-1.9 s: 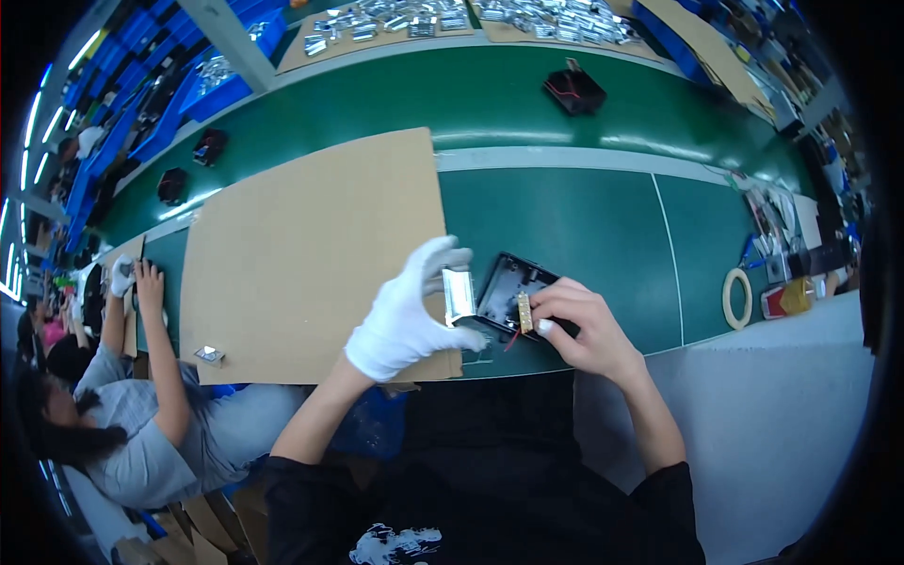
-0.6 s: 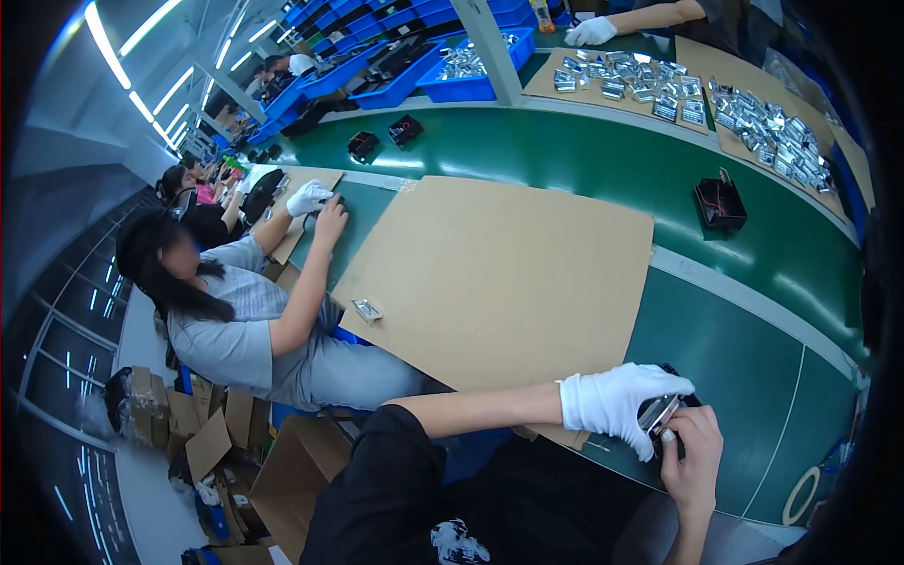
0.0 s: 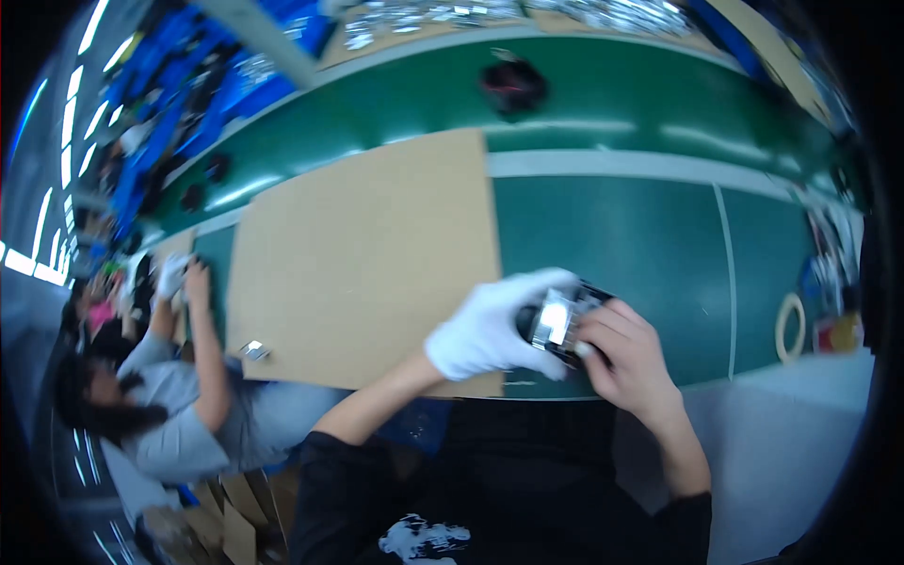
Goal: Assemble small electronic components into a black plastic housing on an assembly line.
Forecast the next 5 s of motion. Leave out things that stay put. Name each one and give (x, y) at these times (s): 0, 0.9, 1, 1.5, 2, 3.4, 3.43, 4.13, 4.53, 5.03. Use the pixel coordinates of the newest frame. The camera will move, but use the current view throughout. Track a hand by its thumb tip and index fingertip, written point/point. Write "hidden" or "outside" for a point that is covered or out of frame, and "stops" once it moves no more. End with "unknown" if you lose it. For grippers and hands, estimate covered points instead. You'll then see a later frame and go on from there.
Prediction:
black plastic housing with wired circuit board: (568, 322) (617, 306) (617, 306) (607, 316) (589, 341) (556, 331) (556, 328) (547, 226) (534, 100) (534, 100)
shiny silver reflector: (554, 319) (602, 311) (603, 311) (595, 311) (579, 327) (545, 319) (545, 314) (526, 223) (515, 99) (515, 99)
black plastic housing with wired circuit board: (513, 85) (513, 85) (513, 85) (513, 85) (513, 85) (513, 85) (513, 85) (513, 85) (295, 130) (624, 281)
left hand: (549, 377)/(575, 287) (544, 373)/(569, 282) (544, 365)/(568, 276) (542, 365)/(565, 279) (556, 331)/(569, 280) (561, 301)/(567, 259) (559, 296)/(564, 256) (512, 191)/(511, 172) (316, 145)/(301, 132) (567, 329)/(579, 316)
right hand: (588, 351)/(579, 340) (582, 348)/(578, 339) (581, 345)/(577, 336) (582, 339)/(578, 330) (585, 329)/(580, 318) (579, 312)/(576, 305) (579, 312)/(577, 305) (541, 324)/(533, 284) (567, 342)/(566, 310) (585, 367)/(605, 321)

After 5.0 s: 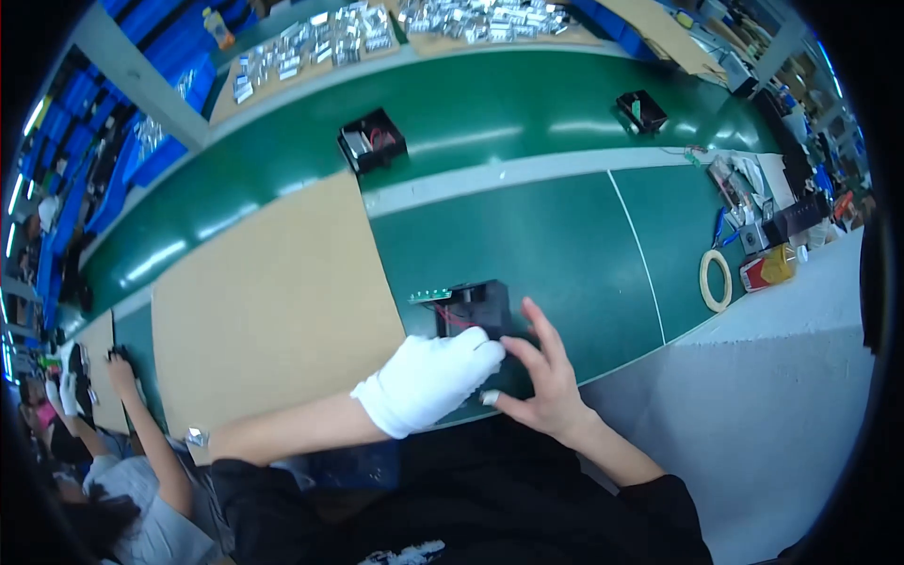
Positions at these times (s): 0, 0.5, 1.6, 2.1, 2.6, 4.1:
black plastic housing with wired circuit board: (473, 314) (493, 345) (492, 352) (484, 349) (486, 347) (495, 349)
left hand: (464, 355)/(471, 340) (441, 342)/(437, 318) (473, 345)/(477, 301) (478, 359)/(497, 344) (467, 350)/(486, 332) (508, 381)/(503, 341)
right hand: (494, 384)/(499, 337) (503, 378)/(509, 355) (512, 372)/(522, 351) (523, 369)/(506, 334) (519, 351)/(513, 337) (512, 396)/(494, 369)

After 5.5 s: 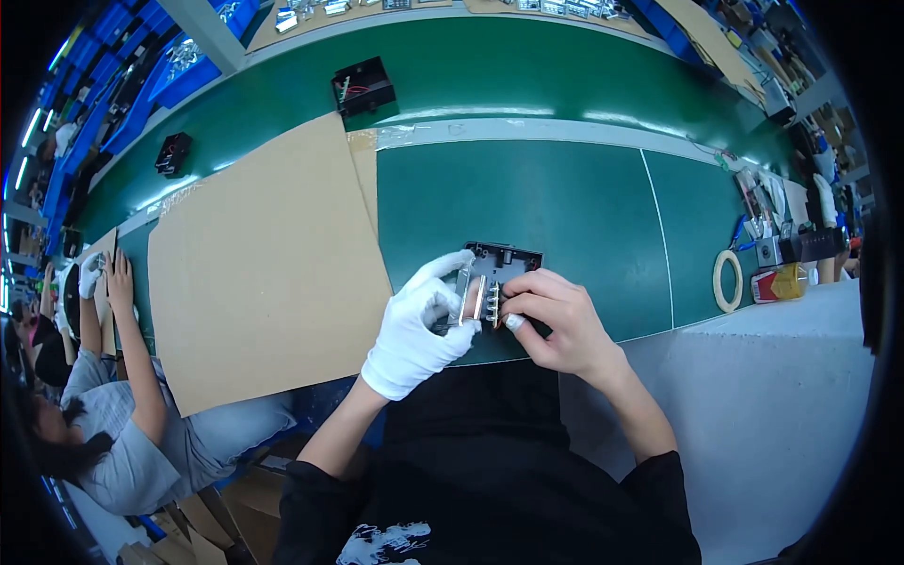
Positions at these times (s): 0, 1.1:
shiny silver reflector: (470, 298) (492, 284)
left hand: (474, 327)/(457, 322) (494, 327)/(482, 275)

